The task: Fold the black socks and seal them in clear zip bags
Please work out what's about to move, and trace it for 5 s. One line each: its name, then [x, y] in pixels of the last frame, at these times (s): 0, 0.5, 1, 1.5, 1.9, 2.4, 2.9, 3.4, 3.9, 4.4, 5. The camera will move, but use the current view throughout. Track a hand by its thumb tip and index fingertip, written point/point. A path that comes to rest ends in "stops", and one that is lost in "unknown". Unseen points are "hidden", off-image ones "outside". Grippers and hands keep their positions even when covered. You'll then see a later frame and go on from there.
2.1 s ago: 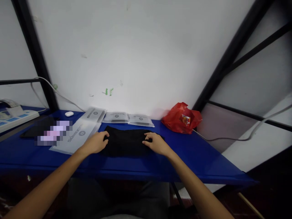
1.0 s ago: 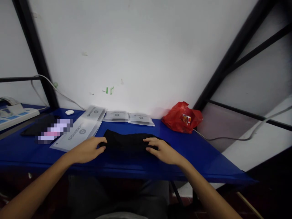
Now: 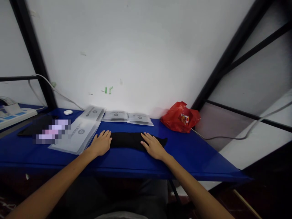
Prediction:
black socks: [129, 141] [130, 142] [128, 143] [121, 140] [125, 141] [132, 142] [123, 141] [120, 140] [121, 142] [133, 140] [129, 144]
left hand: [111, 139]/[111, 132] [106, 143]/[105, 140] [104, 145]/[101, 142] [101, 124]/[99, 121] [118, 123]/[114, 120] [127, 140]/[128, 133] [111, 136]/[105, 137] [115, 137]/[110, 138] [107, 131]/[108, 126] [137, 152]/[139, 144] [109, 138]/[111, 134]
right hand: [141, 142]/[140, 134] [153, 141]/[153, 132] [159, 134]/[156, 134] [153, 137]/[153, 132] [152, 137]/[153, 132] [152, 137]/[153, 132] [137, 137]/[133, 133] [127, 143]/[125, 138] [150, 139]/[149, 135] [150, 140]/[150, 135] [136, 138]/[131, 133]

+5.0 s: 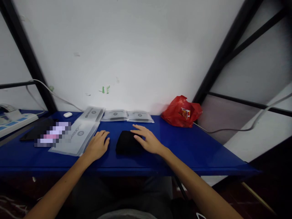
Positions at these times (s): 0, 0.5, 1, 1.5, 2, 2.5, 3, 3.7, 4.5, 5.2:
black socks: [129, 143] [130, 139] [147, 132] [147, 132] [147, 132] [151, 132] [153, 134] [153, 131] [150, 133] [147, 131]
clear zip bag with logo: [75, 136] [75, 136] [75, 136] [74, 138] [82, 137] [114, 132] [122, 135] [117, 130] stops
left hand: [109, 138]/[111, 134] [108, 140]/[108, 136] [108, 140]/[108, 136] [99, 133]/[99, 129] [96, 138]/[96, 142] [114, 137]/[118, 139] [116, 135]/[118, 137] [110, 137]/[112, 137] stops
right hand: [135, 136]/[130, 131] [129, 136]/[126, 132] [147, 130]/[147, 126] [147, 130]/[147, 126] [147, 131]/[147, 126] [143, 133]/[139, 129] [135, 144]/[127, 136] [141, 136]/[138, 133] [153, 141]/[149, 130] [153, 137]/[146, 127]

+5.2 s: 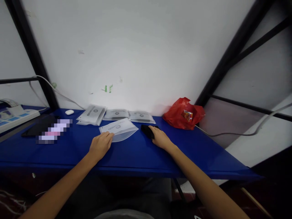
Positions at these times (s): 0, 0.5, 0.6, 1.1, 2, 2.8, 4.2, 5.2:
black socks: [148, 132] [149, 132] [149, 133] [141, 136] [129, 142] [126, 140] [123, 139] [126, 134]
clear zip bag with logo: [119, 130] [121, 132] [119, 128] [118, 129] [119, 130] [126, 134] [123, 135] [123, 135]
left hand: [111, 137]/[113, 136] [110, 134]/[115, 132] [109, 133]/[115, 130] [110, 134]/[114, 133] [119, 134]/[121, 137] [121, 138]/[124, 137] [108, 148]/[115, 146] [108, 130]/[113, 132]
right hand: [154, 137]/[148, 127] [156, 137]/[147, 129] [157, 138]/[146, 131] [147, 140]/[140, 129] [136, 146]/[126, 135] [128, 142]/[122, 133] [132, 156]/[128, 147] [135, 138]/[136, 141]

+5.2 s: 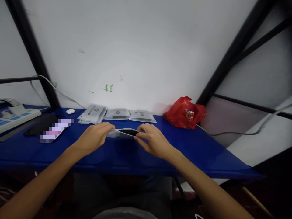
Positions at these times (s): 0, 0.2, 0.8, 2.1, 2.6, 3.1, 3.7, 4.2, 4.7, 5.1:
black socks: [127, 133] [127, 133] [127, 132] [127, 134] [126, 134] [125, 134] [124, 139] [127, 132] stops
left hand: [109, 129]/[114, 131] [111, 127]/[115, 129] [112, 128]/[116, 131] [111, 130]/[113, 131] [117, 132]/[121, 135] [106, 130]/[108, 132] [117, 136]/[120, 138] [113, 132]/[116, 134] [110, 134]/[108, 125] [107, 136]/[106, 131]
right hand: [136, 137]/[137, 140] [133, 136]/[135, 137] [132, 135]/[135, 137] [124, 131]/[122, 127] [121, 134]/[120, 135] [134, 135]/[132, 137] [132, 138]/[129, 139] [142, 134]/[139, 136] [147, 137]/[145, 131] [147, 140]/[146, 134]

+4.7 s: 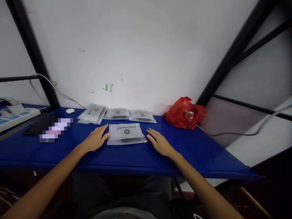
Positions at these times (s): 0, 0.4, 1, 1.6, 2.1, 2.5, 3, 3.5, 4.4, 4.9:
black socks: [127, 134] [127, 134] [127, 134] [126, 134] [129, 131] [139, 115] stops
clear zip bag with logo: [126, 134] [126, 134] [126, 134] [126, 134] [129, 130] [138, 115] stops
left hand: [109, 134]/[108, 125] [107, 136]/[106, 131] [106, 136]/[106, 131] [109, 135]/[109, 135] [113, 129]/[112, 131] [125, 113]/[125, 114] [131, 112]/[130, 110] [136, 114]/[134, 110] [118, 133]/[116, 127] [116, 131]/[115, 126]
right hand: [147, 137]/[145, 131] [147, 140]/[146, 134] [148, 140]/[146, 134] [144, 137]/[143, 139] [147, 133]/[146, 136] [154, 118]/[152, 120] [154, 115]/[153, 114] [145, 116]/[147, 112] [138, 133]/[139, 128] [138, 133]/[139, 129]

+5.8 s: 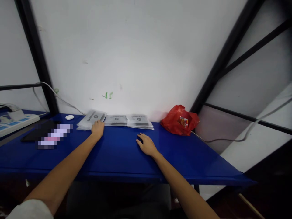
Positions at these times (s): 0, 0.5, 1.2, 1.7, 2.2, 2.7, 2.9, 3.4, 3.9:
clear zip bag with dark contents: [94, 119] [95, 121] [119, 135] stops
left hand: [100, 125]/[102, 126] [102, 129]/[103, 128] [107, 144]/[112, 144] [118, 143]/[122, 144] [121, 143]/[124, 143] [127, 142]/[127, 144] [123, 142]/[122, 144] stops
right hand: [137, 140]/[137, 135] [137, 140]/[137, 135] [134, 144]/[132, 139] [134, 141]/[132, 141] [133, 142]/[131, 142] [133, 141]/[131, 142] [133, 141]/[130, 142] [133, 142]/[131, 142] [132, 143]/[128, 145]

